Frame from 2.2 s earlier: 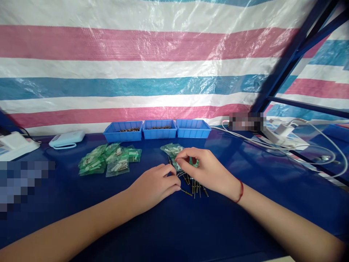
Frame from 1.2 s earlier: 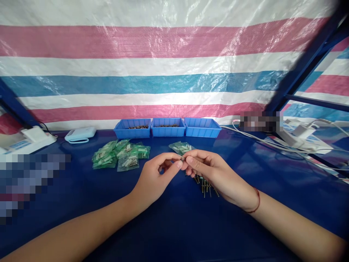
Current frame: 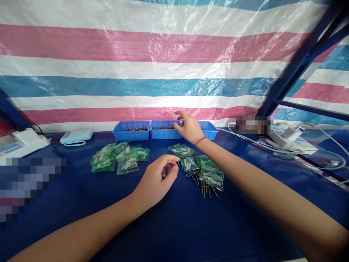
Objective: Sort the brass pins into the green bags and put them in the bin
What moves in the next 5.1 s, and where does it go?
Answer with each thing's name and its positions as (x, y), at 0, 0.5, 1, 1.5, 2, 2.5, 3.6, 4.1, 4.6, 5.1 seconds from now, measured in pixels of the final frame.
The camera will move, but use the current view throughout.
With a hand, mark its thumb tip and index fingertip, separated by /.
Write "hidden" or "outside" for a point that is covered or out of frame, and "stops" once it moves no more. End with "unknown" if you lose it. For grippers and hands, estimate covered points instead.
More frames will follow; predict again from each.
brass pin: hidden (188, 174) (185, 170) (185, 166) (182, 163) (181, 163) hidden hidden hidden hidden
brass pin: hidden hidden hidden hidden hidden hidden (182, 171) (181, 162) (182, 161) (184, 157)
left hand: (177, 166)/(181, 162) (181, 176)/(189, 176) (182, 174)/(185, 169) (181, 168)/(183, 168) (179, 166)/(181, 164) (178, 165)/(181, 165) (179, 172)/(180, 178) (180, 165)/(180, 161) (179, 164)/(181, 161) (177, 162)/(181, 160)
right hand: (176, 122)/(174, 115) (189, 180)/(196, 178) (189, 173)/(190, 177) (186, 168)/(187, 172) (183, 167)/(182, 170) (181, 167)/(180, 169) (184, 168)/(182, 172) (186, 165)/(182, 168) (184, 164)/(182, 172) (187, 156)/(186, 156)

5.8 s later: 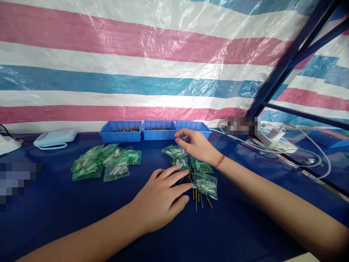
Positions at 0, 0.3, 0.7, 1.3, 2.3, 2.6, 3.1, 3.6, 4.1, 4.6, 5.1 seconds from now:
brass pin: hidden hidden (180, 179) (177, 172) (173, 164) (173, 166) (179, 143) hidden hidden hidden hidden
brass pin: hidden hidden hidden hidden (177, 202) (177, 202) (177, 202) (176, 178) (173, 166) (174, 167) (174, 163)
left hand: (187, 196)/(195, 187) (183, 189)/(186, 187) (176, 181)/(180, 181) (173, 176)/(176, 177) (174, 166)/(174, 168) (172, 164)/(173, 162) (176, 175)/(173, 161) (174, 177)/(175, 182) (172, 166)/(175, 164) (161, 164)/(170, 159) (168, 164)/(170, 161)
right hand: (177, 140)/(175, 139) (185, 174)/(184, 179) (181, 180)/(179, 183) (180, 173)/(177, 176) (174, 171)/(173, 172) (175, 171)/(173, 174) (185, 145)/(183, 145) (169, 131)/(168, 126) (176, 169)/(171, 163) (177, 163)/(175, 166) (179, 163)/(179, 161)

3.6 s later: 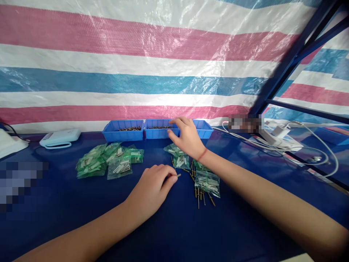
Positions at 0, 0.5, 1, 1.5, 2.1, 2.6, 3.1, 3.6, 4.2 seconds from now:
brass pin: (178, 175) (175, 164) (176, 165) (176, 160) hidden hidden hidden hidden hidden
brass pin: hidden hidden hidden hidden hidden (189, 176) (190, 166) (187, 164) (185, 167)
left hand: (176, 175)/(177, 179) (174, 164)/(177, 162) (163, 162)/(172, 157) (170, 162)/(172, 158) (177, 181)/(185, 182) (180, 184)/(188, 190) (182, 182)/(187, 176) (183, 179)/(189, 175) (184, 173)/(185, 179)
right hand: (171, 130)/(169, 124) (178, 167)/(173, 161) (179, 160)/(178, 164) (181, 160)/(181, 159) (179, 133)/(175, 131) (191, 179)/(198, 180) (187, 158)/(189, 164) (190, 157)/(189, 162) (187, 167)/(184, 164)

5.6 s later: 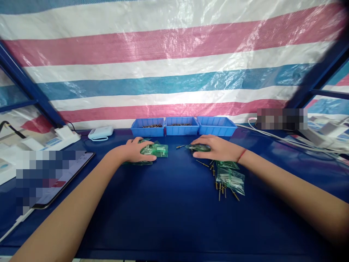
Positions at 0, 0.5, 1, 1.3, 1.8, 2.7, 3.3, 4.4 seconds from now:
large pile of green bags: (146, 152) (164, 155) (165, 158) (165, 158) (166, 157) (156, 154) stops
small bunch of green bags: (198, 148) (193, 128) (180, 146) stops
small stack of green bags: (230, 176) (230, 176) (229, 167) (223, 145) (202, 159) stops
brass pin: hidden hidden hidden hidden hidden hidden (211, 166) (213, 154)
left hand: (157, 158)/(153, 144) (172, 154)/(166, 130) (176, 158)/(175, 144) (175, 158)/(175, 144) (175, 153)/(173, 137) (189, 165)/(189, 151) (210, 173)/(213, 161) (207, 156)/(208, 157)
right hand: (195, 153)/(190, 144) (187, 130)/(184, 127) (228, 177)/(215, 159) (216, 147)/(212, 135) (195, 141)/(187, 141) (219, 177)/(211, 162) (214, 164)/(214, 167) (217, 151)/(216, 161)

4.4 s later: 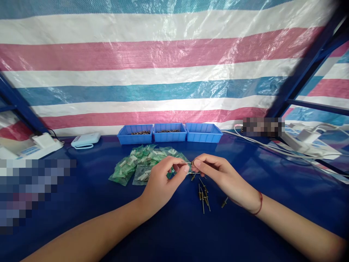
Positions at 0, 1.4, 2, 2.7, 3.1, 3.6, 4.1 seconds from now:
brass pin: (225, 202) (225, 202) (193, 157) (184, 156) (185, 151) hidden hidden
left hand: (185, 167)/(186, 167) (181, 170)/(186, 167) (182, 172)/(188, 167) (180, 164)/(182, 163) (181, 164)/(184, 162) (180, 169)/(182, 155) (184, 172)/(189, 169)
right hand: (194, 161)/(194, 172) (186, 141)/(182, 143) (191, 161)/(187, 157) (187, 155)/(185, 153) (184, 155)/(183, 147) (181, 144)/(181, 148) (198, 183)/(201, 187)

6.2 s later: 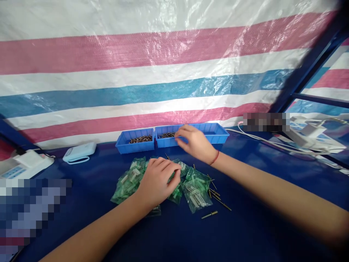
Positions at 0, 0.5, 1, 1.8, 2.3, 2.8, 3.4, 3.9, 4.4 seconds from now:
brass pin: (167, 156) (168, 157) (183, 165) (185, 165) hidden hidden hidden hidden hidden
brass pin: (210, 215) (210, 215) (210, 215) (210, 215) (210, 215) (210, 215) (216, 213) (208, 185) (208, 179)
bunch of brass pins: (217, 198) (217, 198) (217, 198) (217, 198) (217, 198) (216, 199) (208, 195) (204, 191) (204, 185)
left hand: (177, 170)/(181, 172) (177, 170)/(181, 171) (181, 168)/(184, 167) (181, 167)/(184, 170) (207, 209)/(206, 202) (207, 210)/(210, 206) (203, 205)/(201, 212) (198, 188)/(202, 191) (199, 184)/(202, 188)
right hand: (177, 139)/(174, 140) (171, 156)/(169, 161) (186, 169)/(184, 167) (189, 167)/(189, 170) (182, 128)/(180, 123) (232, 229)/(223, 200) (211, 196)/(213, 202) (210, 195)/(204, 190) (212, 183)/(205, 182)

